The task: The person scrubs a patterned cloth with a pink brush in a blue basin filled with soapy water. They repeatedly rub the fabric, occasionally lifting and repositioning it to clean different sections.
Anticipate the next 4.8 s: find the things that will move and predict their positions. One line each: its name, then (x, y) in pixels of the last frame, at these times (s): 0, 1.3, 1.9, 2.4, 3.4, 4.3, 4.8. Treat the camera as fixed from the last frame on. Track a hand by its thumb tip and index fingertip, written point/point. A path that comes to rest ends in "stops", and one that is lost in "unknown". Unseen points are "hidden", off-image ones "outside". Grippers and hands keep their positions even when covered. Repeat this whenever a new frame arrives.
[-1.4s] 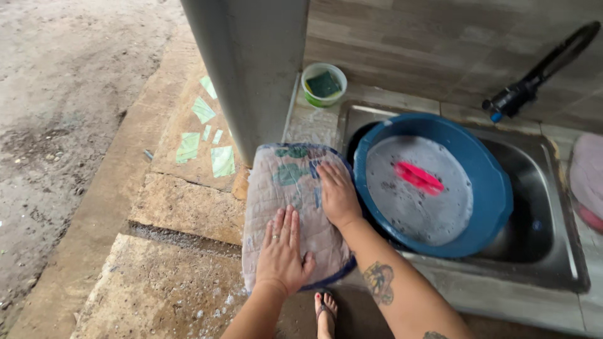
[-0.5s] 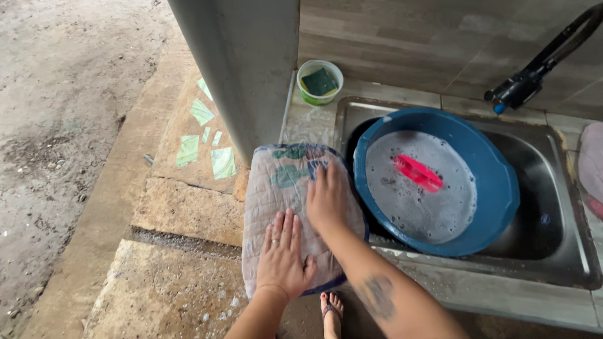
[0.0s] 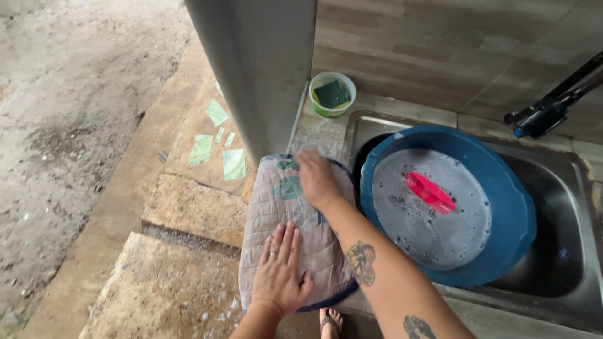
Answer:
patterned quilted cloth with blue trim: (297, 231) (319, 241) (317, 243) (320, 242) (307, 234) stops
pink scrub brush: (431, 193) (431, 193) (428, 189) (424, 199) (325, 207) (300, 200) (288, 242)
left hand: (308, 271)/(292, 228) (321, 283)/(278, 244) (323, 298)/(279, 248) (324, 298)/(280, 247) (287, 282)/(264, 240) (280, 282)/(257, 243) (277, 280)/(256, 240)
right hand: (302, 171)/(297, 154) (304, 259)/(294, 226) (422, 207)/(439, 183) (415, 218)/(430, 195) (321, 223)/(316, 205) (287, 209)/(297, 202) (281, 260)/(279, 239)

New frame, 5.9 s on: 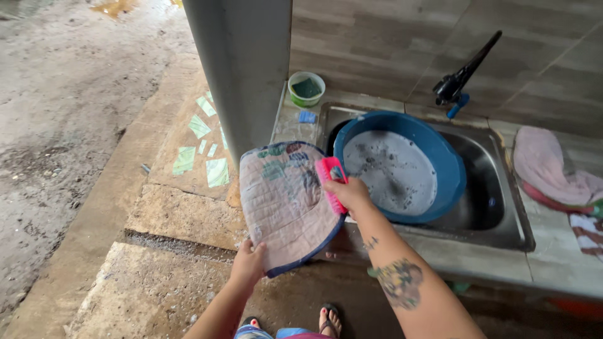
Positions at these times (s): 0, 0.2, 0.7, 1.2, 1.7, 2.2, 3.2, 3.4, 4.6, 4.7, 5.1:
patterned quilted cloth with blue trim: (287, 202) (303, 195) (322, 187) (311, 185) (292, 179) (280, 169) (279, 176) (278, 178) (274, 175) (274, 177) (279, 182)
pink scrub brush: (333, 184) (337, 169) (358, 180) (306, 172) (269, 173) (261, 159) (269, 179) (291, 172) (281, 188) (316, 174) (316, 186)
left hand: (262, 242)/(259, 241) (258, 237)/(260, 241) (283, 235)/(263, 226) (286, 242)/(263, 209) (287, 242)/(257, 206) (287, 240)/(257, 205) (284, 238)/(257, 205) (283, 241)/(254, 206) (272, 227)/(249, 198) (276, 236)/(248, 198) (276, 238)/(249, 201)
right hand: (326, 185)/(329, 184) (333, 176)/(334, 167) (352, 187)/(367, 173) (300, 188)/(301, 178) (264, 188)/(260, 174) (257, 174)/(255, 164) (261, 181)/(278, 183) (286, 187)/(286, 177) (274, 205)/(273, 193) (299, 185)/(304, 177) (303, 203)/(300, 189)

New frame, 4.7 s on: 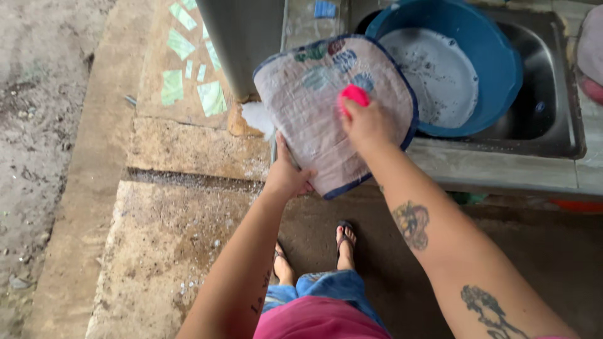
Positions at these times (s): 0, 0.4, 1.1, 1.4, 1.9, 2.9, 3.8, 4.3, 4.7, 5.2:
patterned quilted cloth with blue trim: (334, 111) (338, 117) (340, 119) (335, 122) (337, 122) (331, 128) (367, 137) (367, 137) (358, 126) (341, 119)
pink scrub brush: (353, 100) (353, 114) (301, 153) (365, 131) (353, 145) (318, 163) (299, 128) (274, 128) (305, 155) (311, 154)
left hand: (310, 174)/(273, 134) (309, 175)/(274, 136) (293, 160)/(271, 126) (293, 160)/(277, 131) (303, 171)/(281, 133) (303, 170)/(288, 137) (284, 181)/(268, 162) (264, 184)/(242, 168) (318, 176)/(280, 136) (303, 171)/(287, 138)
right hand: (333, 115)/(337, 104) (339, 135)/(334, 119) (299, 161)/(301, 154) (351, 146)/(352, 130) (339, 163)/(338, 145) (317, 169)/(324, 170) (298, 143)/(286, 124) (288, 146)/(272, 133) (313, 182)/(302, 163) (317, 174)/(307, 159)

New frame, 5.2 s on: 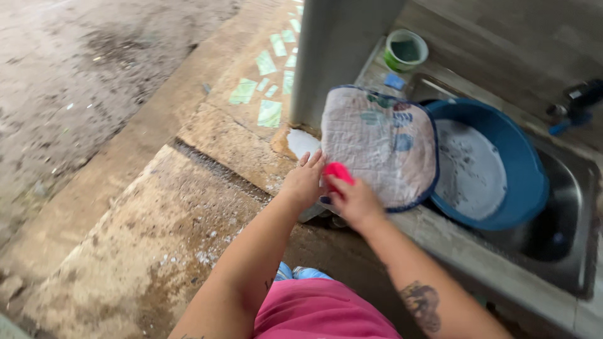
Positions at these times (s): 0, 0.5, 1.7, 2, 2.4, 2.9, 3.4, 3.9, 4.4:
patterned quilted cloth with blue trim: (379, 148) (371, 140) (369, 139) (371, 144) (376, 143) (369, 139) stops
pink scrub brush: (337, 177) (340, 189) (414, 199) (366, 193) (336, 181) (360, 167) (387, 158) (381, 147) (356, 153)
left hand: (323, 190)/(323, 156) (323, 189)/(327, 157) (315, 186)/(318, 153) (315, 194)/(317, 155) (316, 187)/(321, 148) (314, 193)/(315, 148) (314, 196)/(316, 141) stops
right hand: (334, 197)/(332, 181) (335, 210)/(334, 189) (396, 203)/(405, 193) (356, 192)/(356, 189) (323, 201)/(331, 183) (347, 174)/(351, 176) (366, 160)/(379, 160) (354, 151)/(369, 152) (349, 153)/(365, 164)

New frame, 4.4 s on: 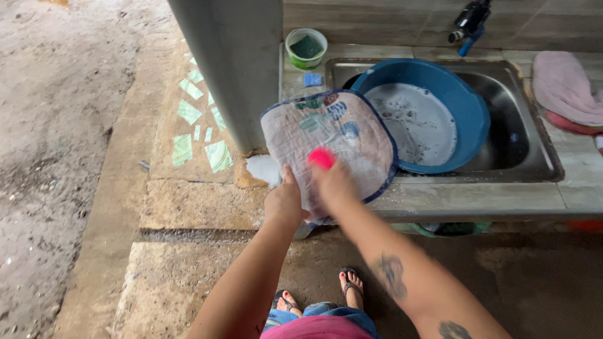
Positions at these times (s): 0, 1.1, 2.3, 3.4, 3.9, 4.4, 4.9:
patterned quilted cloth with blue trim: (328, 151) (325, 150) (321, 150) (325, 147) (331, 146) (329, 159) (335, 167)
pink scrub brush: (320, 161) (320, 204) (391, 176) (317, 176) (308, 175) (308, 182) (309, 175)
left hand: (306, 218)/(281, 166) (304, 215)/(291, 172) (301, 216)/(292, 176) (307, 219)/(285, 171) (303, 213)/(287, 169) (286, 164)/(266, 163) (294, 185)/(282, 194)
right hand: (315, 165)/(333, 166) (316, 223)/(313, 210) (378, 185)/(383, 174) (308, 178)/(330, 184) (305, 187)/(301, 175) (312, 200)/(300, 188) (314, 195)/(301, 184)

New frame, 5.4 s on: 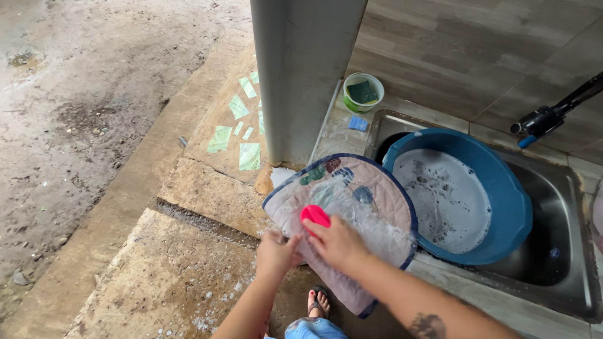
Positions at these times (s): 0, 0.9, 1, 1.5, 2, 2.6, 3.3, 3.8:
pink scrub brush: (316, 218) (303, 214) (317, 194) (323, 179) (332, 165) (348, 158) (291, 199) (290, 199)
left hand: (301, 238)/(291, 242) (302, 242)/(286, 212) (311, 252)/(290, 220) (312, 253)/(297, 221) (314, 252)/(300, 221) (314, 253)/(300, 222) stops
right hand: (311, 240)/(305, 222) (299, 233)/(296, 218) (313, 209)/(312, 200) (318, 193)/(316, 186) (326, 178)/(326, 169) (337, 174)/(342, 167) (292, 218)/(289, 207) (294, 213)/(291, 204)

